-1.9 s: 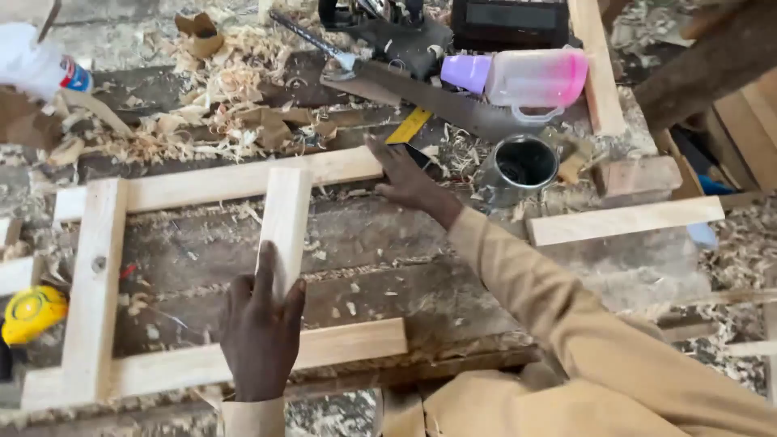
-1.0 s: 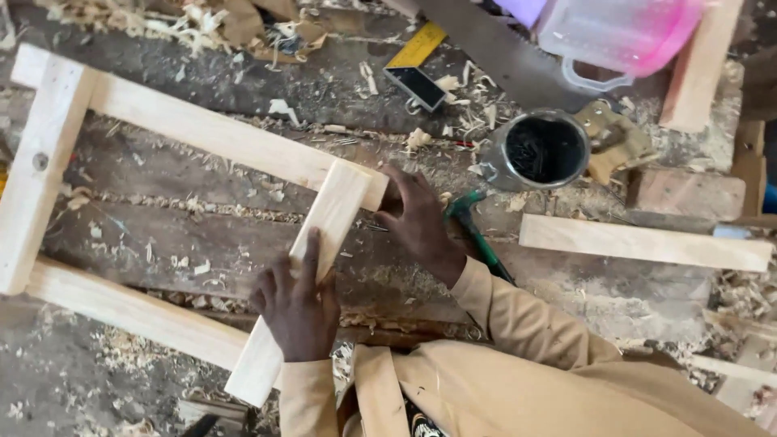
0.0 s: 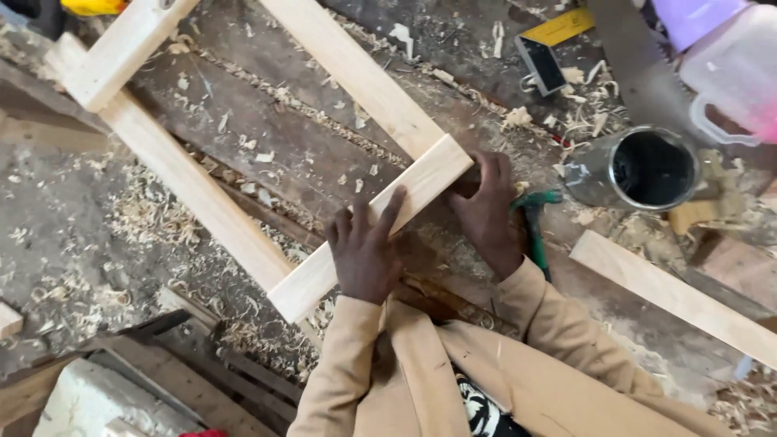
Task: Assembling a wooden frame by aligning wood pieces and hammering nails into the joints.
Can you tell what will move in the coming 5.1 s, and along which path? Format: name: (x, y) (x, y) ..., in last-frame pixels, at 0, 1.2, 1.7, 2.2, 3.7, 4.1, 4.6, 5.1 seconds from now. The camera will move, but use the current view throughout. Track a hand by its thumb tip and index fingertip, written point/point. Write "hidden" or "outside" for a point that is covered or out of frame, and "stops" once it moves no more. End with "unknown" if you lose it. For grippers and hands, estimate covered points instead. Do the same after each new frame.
green claw hammer: (534, 231) (534, 231) (534, 231) (534, 231) (534, 231) (534, 231) (548, 250) (502, 217)
short pale wooden crosspiece: (370, 228) (380, 230) (381, 234) (381, 225) (377, 236) (377, 236) (369, 241) (362, 243)
partly built wooden frame with long rails: (340, 58) (350, 70) stops
left hand: (399, 234)/(400, 191) (452, 184)/(428, 150) (457, 181)/(428, 153) (455, 187)/(423, 152) (472, 192)/(484, 189) (503, 232)/(504, 228) (456, 161)/(459, 166) (460, 170)/(461, 172)
right hand: (449, 191)/(467, 152) (479, 168)/(481, 157) (506, 162)/(499, 157) (634, 174)/(614, 153) (527, 213)/(517, 207) (511, 227)/(515, 214) (542, 266)/(549, 222) (502, 256)/(503, 208)

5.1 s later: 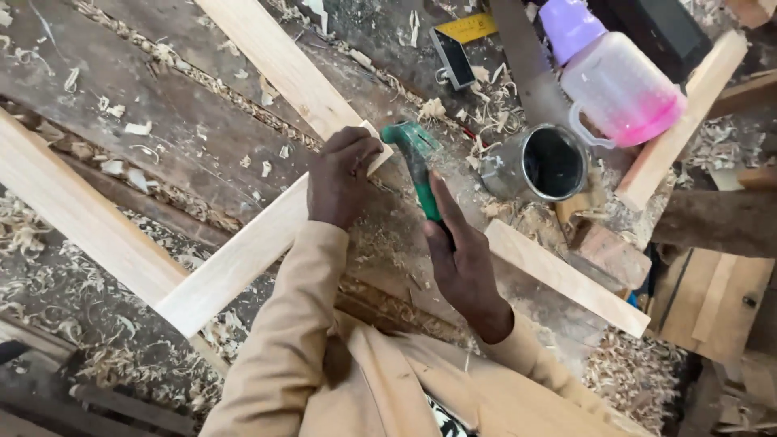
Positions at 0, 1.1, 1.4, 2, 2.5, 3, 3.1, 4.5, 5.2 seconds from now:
green claw hammer: (426, 197) (443, 228) (436, 240) (434, 250) (440, 226) (430, 200) (446, 194) (447, 204) (446, 214)
short pale wooden crosspiece: (272, 231) (303, 208) (306, 212) (310, 212) (310, 202) (282, 224) (282, 221) (279, 233) (279, 233)
left hand: (381, 152)/(383, 155) (406, 153)/(349, 122) (399, 157)/(360, 127) (397, 155)/(359, 122) (392, 153)/(355, 120) (376, 179)/(337, 129) (378, 178)/(337, 128) (422, 200)/(420, 184) (418, 253)/(415, 245)
right hand: (426, 236)/(427, 187) (471, 234)/(476, 199) (472, 230)/(473, 199) (469, 228)/(474, 201) (462, 220)/(467, 188) (424, 220)/(428, 180) (435, 226)/(445, 184) (410, 233)/(417, 215) (421, 231)/(422, 253)

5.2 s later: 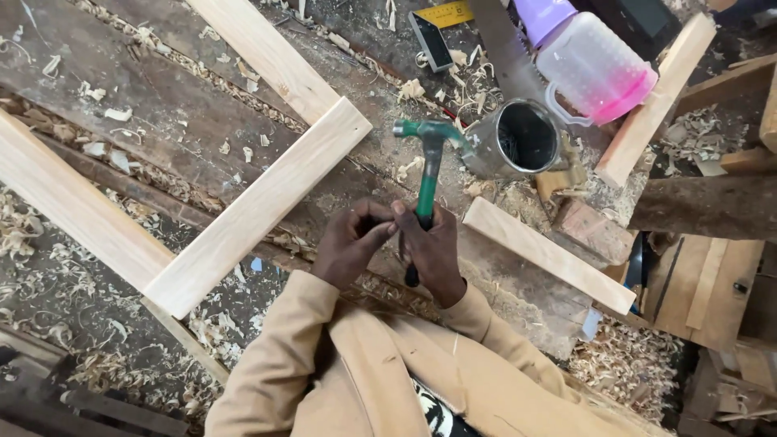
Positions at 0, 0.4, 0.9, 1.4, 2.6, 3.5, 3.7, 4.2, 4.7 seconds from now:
green claw hammer: (427, 194) (414, 189) (377, 193) (395, 186) (391, 175) (379, 157) (408, 165) (413, 170) (391, 141)
left hand: (396, 226)/(393, 219) (345, 158)/(347, 174) (345, 140)/(341, 149) (334, 140)/(331, 118) (339, 162)/(312, 127) (340, 166)/(308, 129) (282, 136)/(293, 114) (321, 93)/(326, 87) (332, 98)/(339, 101)
right hand: (397, 201)/(399, 224) (402, 216)/(393, 209) (387, 231)/(389, 188) (402, 218)/(410, 173) (399, 210)/(399, 171) (387, 187)/(389, 148) (416, 201)/(418, 161) (419, 199)/(418, 162) (399, 176)/(401, 128)

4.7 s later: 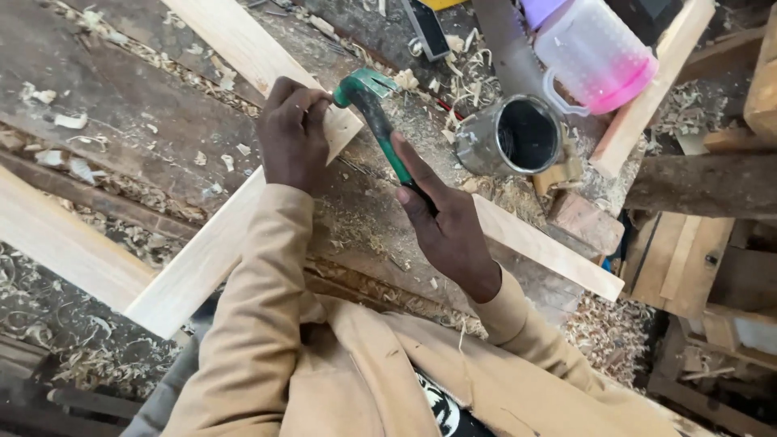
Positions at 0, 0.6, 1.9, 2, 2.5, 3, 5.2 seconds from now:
green claw hammer: (391, 153) (384, 148) (434, 129) (428, 126) (403, 158) (411, 142) hidden
short pale wooden crosspiece: (245, 218) (245, 218) (285, 179) (288, 175) (259, 187) (252, 210) (433, 158)
left hand: (321, 98)/(328, 100) (320, 94)/(329, 98) (366, 131)/(315, 105) (367, 127)/(315, 104) (364, 137)/(313, 122) (356, 152)/(308, 130) unknown
right hand: (400, 192)/(402, 138) (394, 184)/(394, 133) (450, 137)/(433, 126) (443, 139)/(426, 120) (418, 205)/(416, 171) (418, 186)/(425, 134) unknown

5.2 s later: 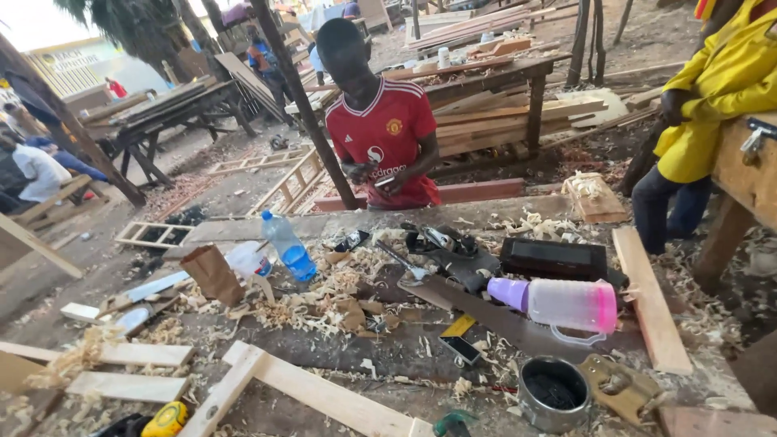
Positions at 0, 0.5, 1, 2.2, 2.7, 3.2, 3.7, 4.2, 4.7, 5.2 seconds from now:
short pale wooden crosspiece: (420, 430) (420, 430) (420, 430) outside outside outside outside outside outside outside

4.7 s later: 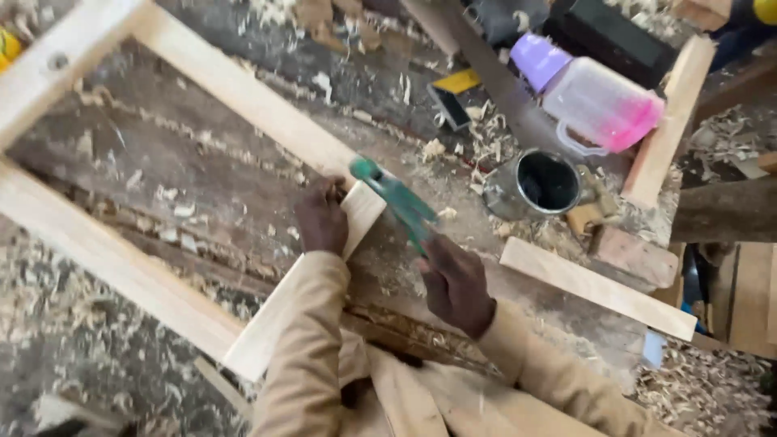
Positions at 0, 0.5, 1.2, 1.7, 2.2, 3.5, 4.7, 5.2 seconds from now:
green claw hammer: (410, 225) (405, 217) (500, 271) (502, 269) (502, 269) (486, 273) (419, 210) (430, 213)
short pale wooden crosspiece: (308, 274) (314, 275) (375, 238) (375, 238) (375, 238) (327, 263) (300, 274) (308, 265)
small steel nail: hidden hidden hidden hidden hidden (360, 193) (349, 193) (365, 178)
left hand: (329, 189)/(343, 180) (333, 187)/(341, 179) (402, 239)/(413, 231) (417, 235)/(417, 231) (440, 249)/(442, 241) (340, 197)/(345, 196) (328, 206)/(337, 199) (344, 192)/(354, 182)
right hand: (424, 264)/(411, 231) (420, 241)/(409, 208) (499, 299)/(514, 268) (625, 198)/(610, 205) (553, 228)/(552, 235) (486, 296)/(486, 265) (427, 237)/(424, 200) (438, 241)/(434, 206)

